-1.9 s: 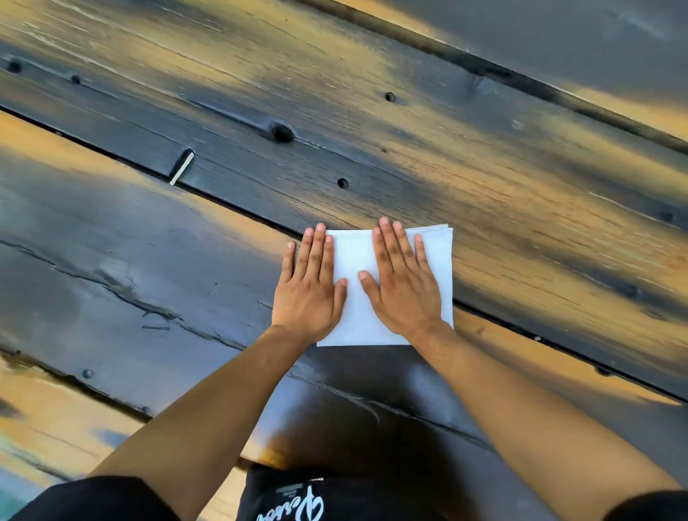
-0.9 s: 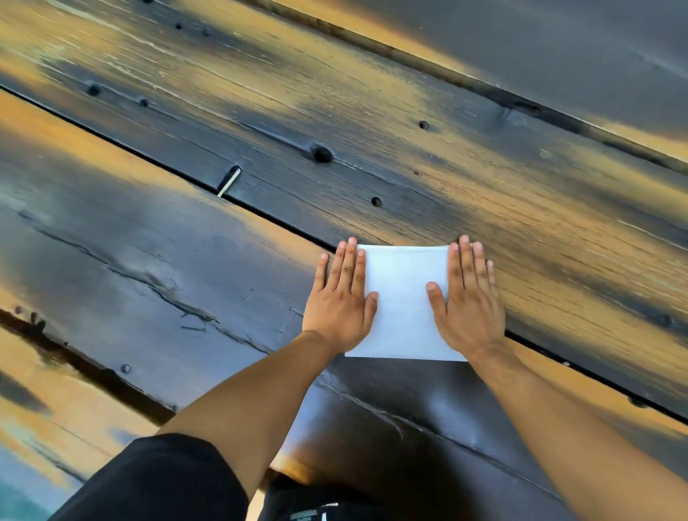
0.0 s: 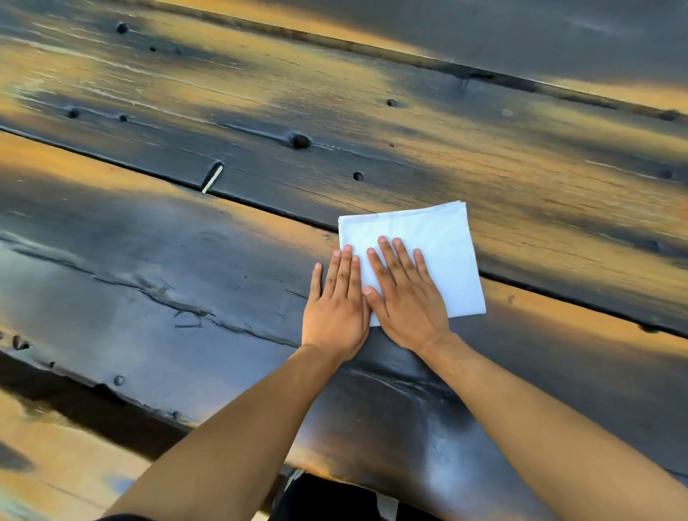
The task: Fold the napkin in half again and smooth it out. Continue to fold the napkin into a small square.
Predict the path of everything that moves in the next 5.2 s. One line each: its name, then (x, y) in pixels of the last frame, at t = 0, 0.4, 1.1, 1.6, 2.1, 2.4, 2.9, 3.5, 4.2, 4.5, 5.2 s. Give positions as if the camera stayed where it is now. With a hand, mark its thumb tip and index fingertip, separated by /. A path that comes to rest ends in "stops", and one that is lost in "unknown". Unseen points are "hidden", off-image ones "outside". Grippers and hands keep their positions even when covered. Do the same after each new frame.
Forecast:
white paper napkin: (411, 263) (411, 263) (411, 263) (408, 264) (410, 273) (410, 294) (412, 290) (411, 287) stops
left hand: (363, 293)/(348, 257) (365, 292)/(347, 256) (368, 293)/(349, 256) (358, 331)/(352, 319) (349, 320)/(346, 321) (336, 310)/(335, 311) (341, 258)/(344, 259) (346, 248)/(342, 251) (406, 299)/(401, 260) (396, 299)/(374, 253) (400, 301)/(377, 251)
right hand: (374, 286)/(383, 249) (429, 280)/(452, 243) (419, 289)/(431, 251) (474, 318)/(465, 302) (477, 318)/(475, 316) (484, 328)/(479, 319) (480, 283)/(477, 282) (477, 270)/(486, 274) (419, 292)/(426, 259) (418, 292)/(437, 255) (426, 293)/(449, 255)

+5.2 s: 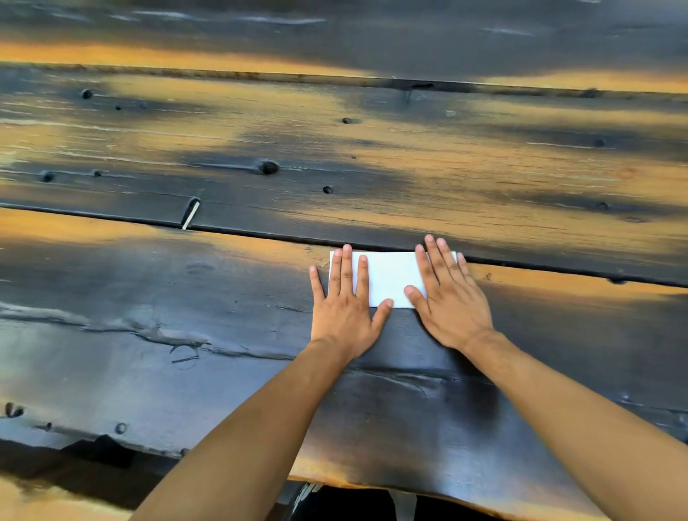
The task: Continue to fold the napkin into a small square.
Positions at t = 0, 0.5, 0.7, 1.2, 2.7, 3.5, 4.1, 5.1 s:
white paper napkin: (393, 280) (396, 277) (394, 279) (396, 279) (395, 295) (386, 329) (384, 325) (376, 294)
left hand: (387, 297)/(357, 255) (434, 304)/(428, 260) (417, 302)/(404, 261) (409, 291)/(392, 252) (411, 337)/(417, 324) (354, 362)/(365, 345) (360, 357)/(362, 342) (351, 287)/(343, 306)
right hand: (410, 286)/(424, 247) (435, 285)/(446, 247) (434, 286)/(445, 247) (431, 286)/(445, 249) (432, 341)/(430, 323) (418, 354)/(412, 339) (414, 354)/(404, 340) (396, 289)/(402, 286)

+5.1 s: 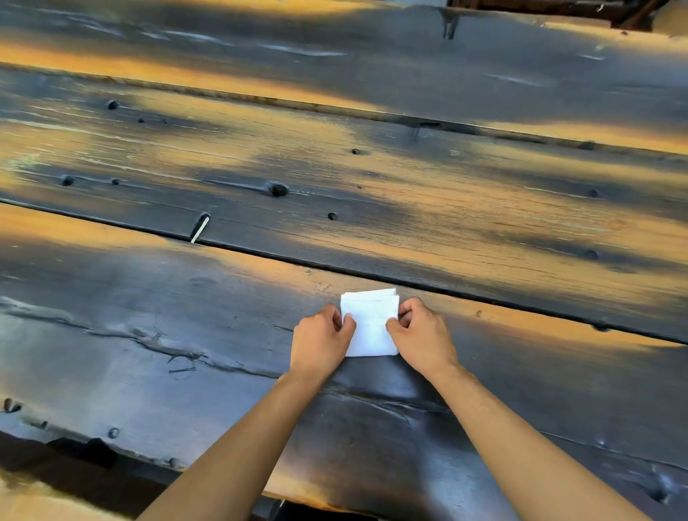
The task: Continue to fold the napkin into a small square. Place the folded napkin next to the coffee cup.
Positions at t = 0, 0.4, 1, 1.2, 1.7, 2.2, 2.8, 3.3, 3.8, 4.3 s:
white paper napkin: (370, 322) (369, 323) (373, 325) (371, 323) (368, 321) (373, 323) (373, 323) (376, 327) (378, 329) (377, 375)
left hand: (346, 313)/(337, 330) (294, 307)/(281, 303) (254, 309)/(231, 281) (253, 310)/(230, 281) (254, 311)/(230, 281) (256, 312)/(230, 281) (255, 312)/(230, 282) (255, 310)/(232, 282) (345, 331)/(340, 338) (353, 369)/(351, 370)
right hand: (389, 319)/(395, 317) (391, 309)/(390, 281) (354, 313)/(376, 277) (355, 310)/(379, 274) (323, 305)/(341, 268) (345, 312)/(359, 274) (338, 314)/(348, 277) (366, 304)/(383, 279) (386, 334)/(408, 332) (389, 381)/(396, 385)

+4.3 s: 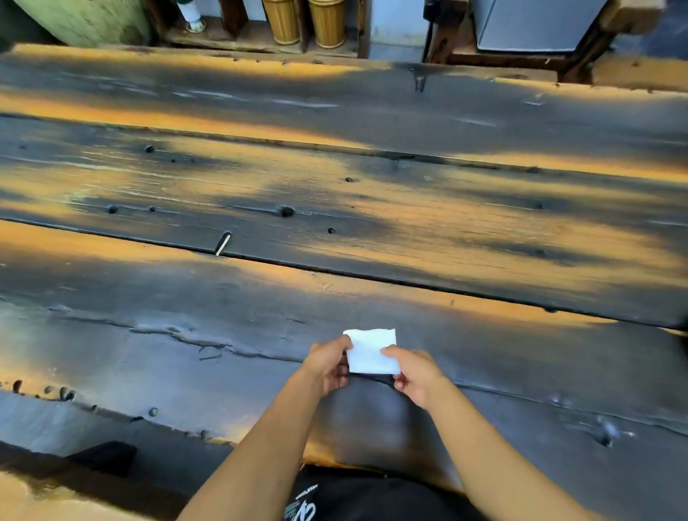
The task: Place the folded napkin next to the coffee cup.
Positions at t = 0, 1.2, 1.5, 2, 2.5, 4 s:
white paper napkin: (372, 351) (560, 490) (596, 482) (657, 472) (675, 440) (633, 327)
left hand: (352, 348)/(351, 350) (541, 475)/(542, 472) (572, 464)/(569, 461) (632, 457)/(632, 454) (649, 438)/(649, 430) (600, 327)/(602, 332)
right hand: (382, 356)/(388, 359) (582, 517)/(567, 489) (622, 508)/(605, 483) (687, 482)/(669, 468) outside/(685, 434) (668, 345)/(652, 334)

